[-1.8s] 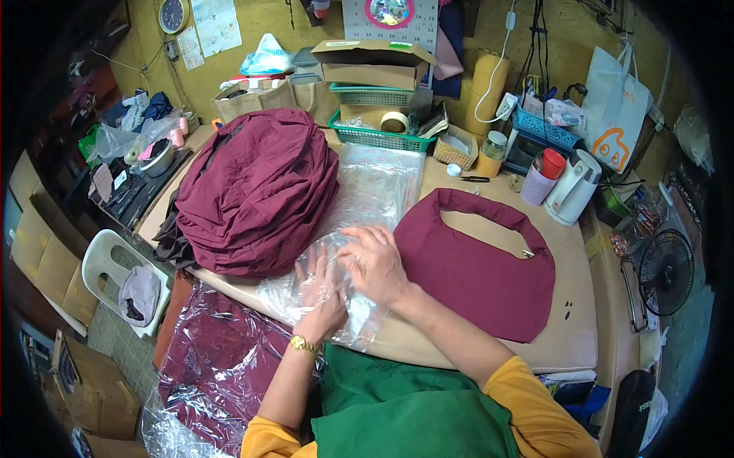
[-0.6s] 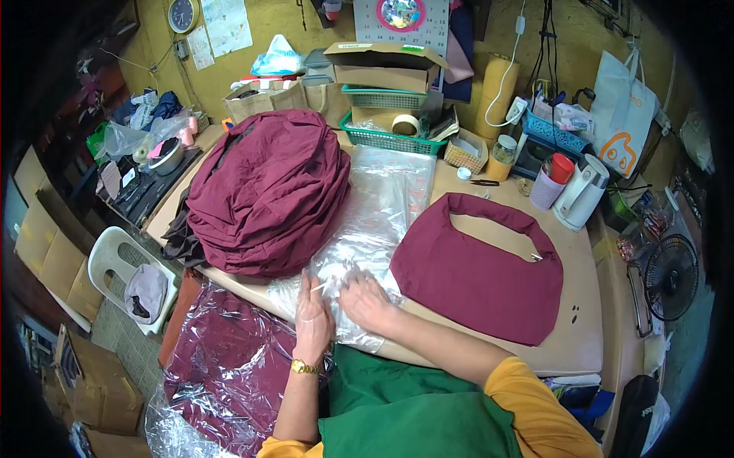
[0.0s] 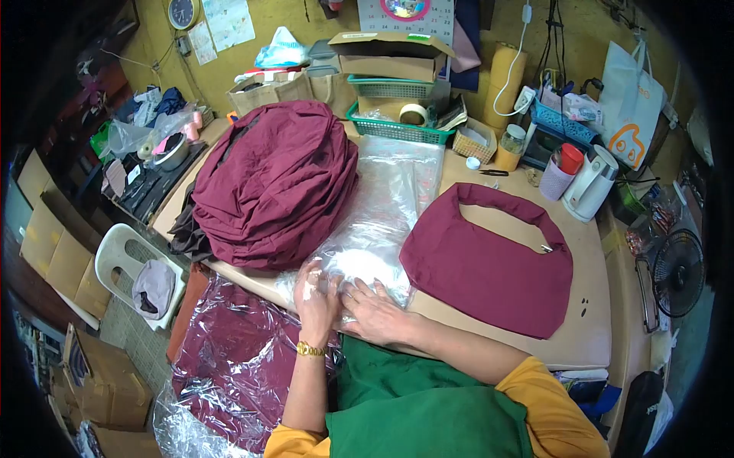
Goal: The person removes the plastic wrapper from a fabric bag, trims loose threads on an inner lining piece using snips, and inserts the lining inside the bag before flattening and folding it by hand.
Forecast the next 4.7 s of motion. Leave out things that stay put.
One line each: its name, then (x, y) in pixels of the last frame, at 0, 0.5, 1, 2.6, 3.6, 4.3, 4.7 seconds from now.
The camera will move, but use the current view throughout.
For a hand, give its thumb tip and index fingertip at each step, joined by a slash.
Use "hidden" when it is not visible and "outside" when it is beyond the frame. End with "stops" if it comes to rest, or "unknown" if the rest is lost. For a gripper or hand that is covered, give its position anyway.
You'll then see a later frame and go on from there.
clear plastic bag: hidden (354, 258) (351, 257) (214, 334) (371, 339) (428, 331) (422, 333)
left hand: (331, 278)/(326, 273) (320, 285)/(316, 271) (316, 281)/(315, 274) (104, 393)/(93, 385) (465, 351)/(468, 322) (436, 302)/(424, 280) (361, 296)/(347, 294)
right hand: (347, 326)/(345, 294) (344, 290)/(341, 273) (342, 288)/(336, 273) (352, 281)/(347, 265) (467, 281)/(462, 293) (476, 279)/(484, 270) (505, 283)/(510, 273)

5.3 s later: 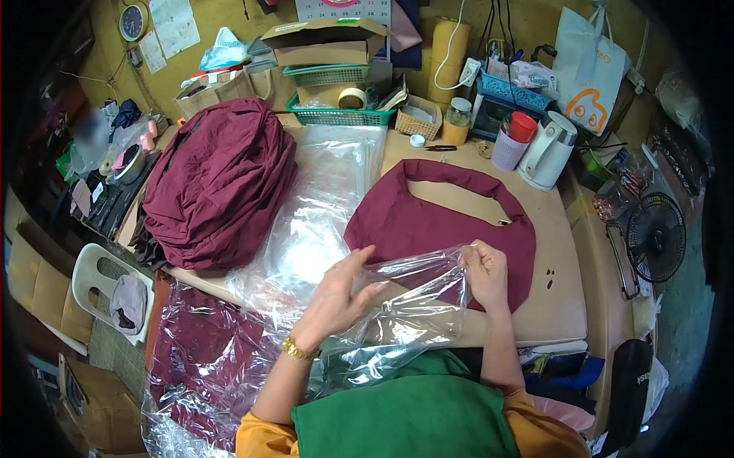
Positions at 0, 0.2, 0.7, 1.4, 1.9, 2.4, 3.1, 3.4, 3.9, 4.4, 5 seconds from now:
clear plastic bag: (384, 315) (392, 316) (402, 330) (403, 321) (390, 319) (381, 320) (376, 316) (364, 308) (381, 311) (380, 299) (399, 208)
left hand: (375, 285)/(366, 259) (379, 300)/(374, 270) (392, 339)/(392, 320) (340, 321)/(345, 310) (324, 305)/(322, 303) (278, 282)/(289, 278) (272, 268)/(286, 275) (260, 255)/(274, 268) (259, 275)/(281, 277) (248, 283)/(280, 276) (250, 201)/(251, 184)
right hand: (462, 249)/(465, 264) (459, 250)/(459, 259) (483, 243)/(478, 246) (506, 268)/(500, 271) (498, 315)/(493, 312) (486, 328)/(481, 326) (500, 310)/(481, 316) (472, 338)/(464, 325) (495, 305)/(479, 311) (502, 309)/(489, 317) (547, 219)/(531, 201)

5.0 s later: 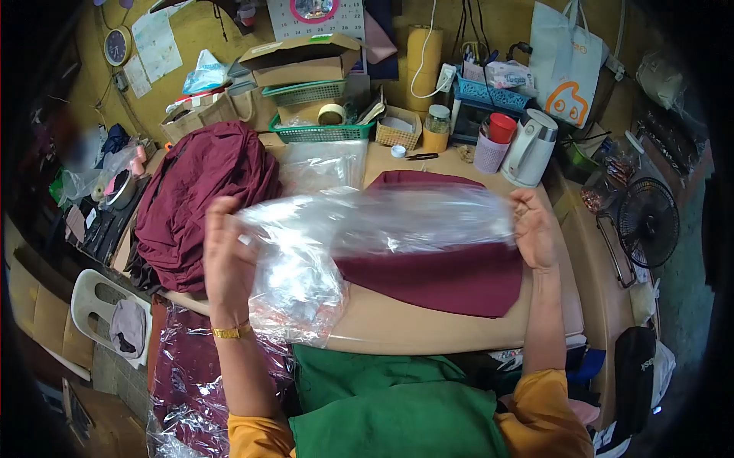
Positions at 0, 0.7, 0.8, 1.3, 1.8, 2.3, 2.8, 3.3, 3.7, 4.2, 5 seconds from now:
maroon fabric shoulder bag: (434, 261) (437, 261) (440, 265) (442, 265) (456, 276) (450, 294) (471, 311) (480, 221) (399, 271) (440, 245) (468, 250)
clear plastic bag: (373, 223) (336, 203) (353, 208) (338, 221) (353, 227) (377, 256) (332, 259) (348, 275) (350, 278) (431, 257) (470, 268)
left hand: (231, 226)/(232, 210) (405, 258)/(384, 231) (421, 267)/(398, 238) (419, 275)/(385, 241) (431, 303)/(406, 257) (344, 318)/(340, 295) (294, 300)/(287, 276) (285, 299)/(290, 249) (296, 273)/(307, 240) (412, 309)/(425, 284) (436, 360)/(467, 324)
right hand: (526, 220)/(511, 203) (452, 310)/(463, 275) (459, 310)/(467, 279) (507, 327)/(496, 307) (500, 290)/(491, 283) (445, 259)/(437, 243) (485, 284)/(480, 273) (526, 241)/(524, 225) (430, 277)/(425, 265) (459, 206)/(455, 187) (425, 257)/(426, 225)

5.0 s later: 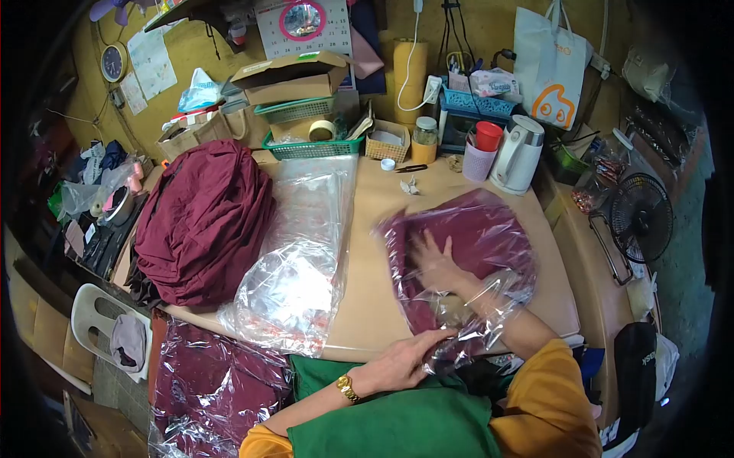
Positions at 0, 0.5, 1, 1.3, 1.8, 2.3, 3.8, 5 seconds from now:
maroon fabric shoulder bag: (456, 258) (464, 269) (438, 296) (430, 294) (422, 285) (414, 277) (356, 251) (367, 282)
clear plastic bag: (459, 275) (463, 286) (452, 298) (443, 295) (438, 291) (434, 282) (425, 245) (409, 283)
left hand: (428, 366)/(456, 329) (391, 295)/(371, 276) (371, 295)/(348, 271) (360, 296)/(340, 277) (351, 313)/(331, 286) (352, 287)/(350, 277) (305, 316)/(294, 301) (284, 315)/(273, 314)
right hand: (416, 266)/(415, 236) (394, 291)/(394, 252) (432, 254)/(445, 227) (415, 259)/(419, 226) (427, 301)/(420, 267) (501, 283)/(493, 280) (553, 187)/(551, 189) (525, 223)/(530, 224)

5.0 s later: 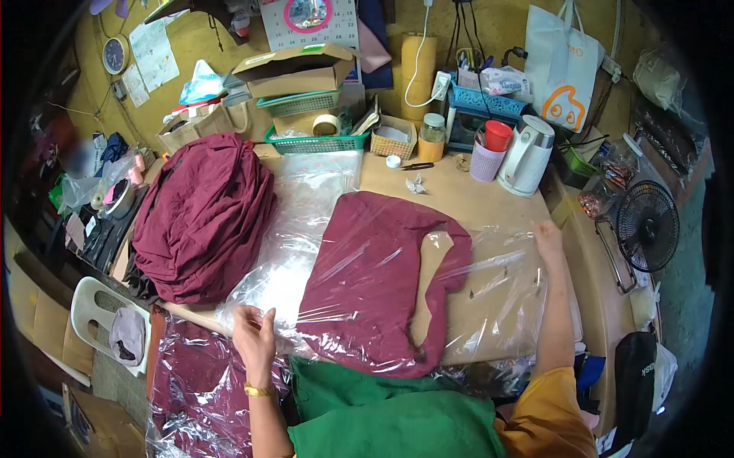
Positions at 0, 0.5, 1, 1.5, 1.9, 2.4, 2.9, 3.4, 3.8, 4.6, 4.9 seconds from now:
maroon fabric shoulder bag: (369, 284) (374, 280) (368, 281) (370, 278) (408, 252) (405, 249) (396, 251) (363, 258) (366, 268) (363, 273) (364, 275)
clear plastic bag: (413, 286) (423, 287) (417, 287) (405, 299) (427, 279) (419, 276) (419, 275) (412, 275) (414, 277) (400, 276) (401, 275)
left hand: (283, 317)/(272, 316) (373, 330)/(348, 291) (470, 293)/(468, 290) (528, 401)/(537, 389) (396, 363)/(409, 341) (354, 255)/(338, 234) (344, 234)/(330, 234) (306, 271)/(282, 264) (370, 289)/(348, 251) (374, 301)/(350, 265) (340, 224)/(314, 214)
right hand: (532, 227)/(537, 228) (534, 297)/(540, 307) (446, 291)/(436, 281) (361, 327)/(340, 289) (380, 322)/(361, 290) (363, 304)/(352, 268) (381, 310)/(371, 276) (464, 292)/(468, 275) (443, 277)/(442, 262) (364, 244)/(370, 214) (358, 253)/(353, 218)

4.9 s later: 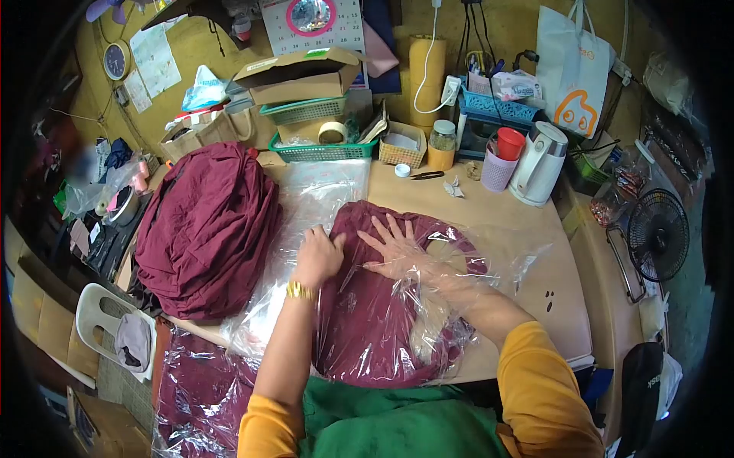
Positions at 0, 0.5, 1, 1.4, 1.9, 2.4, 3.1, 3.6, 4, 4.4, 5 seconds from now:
maroon fabric shoulder bag: (373, 292) (378, 292) (375, 295) (374, 294) (373, 293) (374, 291) (403, 305) (323, 288) (320, 311) (317, 334) (317, 334)
clear plastic bag: (411, 292) (414, 291) (412, 295) (420, 311) (440, 296) (435, 292) (449, 252) (410, 189) (384, 302) (387, 306) (385, 298)
left hand: (348, 240)/(321, 229) (350, 217)/(338, 205) (377, 294)/(357, 262) unknown
right hand: (366, 268)/(362, 232) (365, 270)/(362, 235) (400, 314)/(381, 281) (482, 352)/(456, 319) (574, 314)/(577, 308) (483, 278)/(501, 253) (511, 55)/(504, 29) unknown

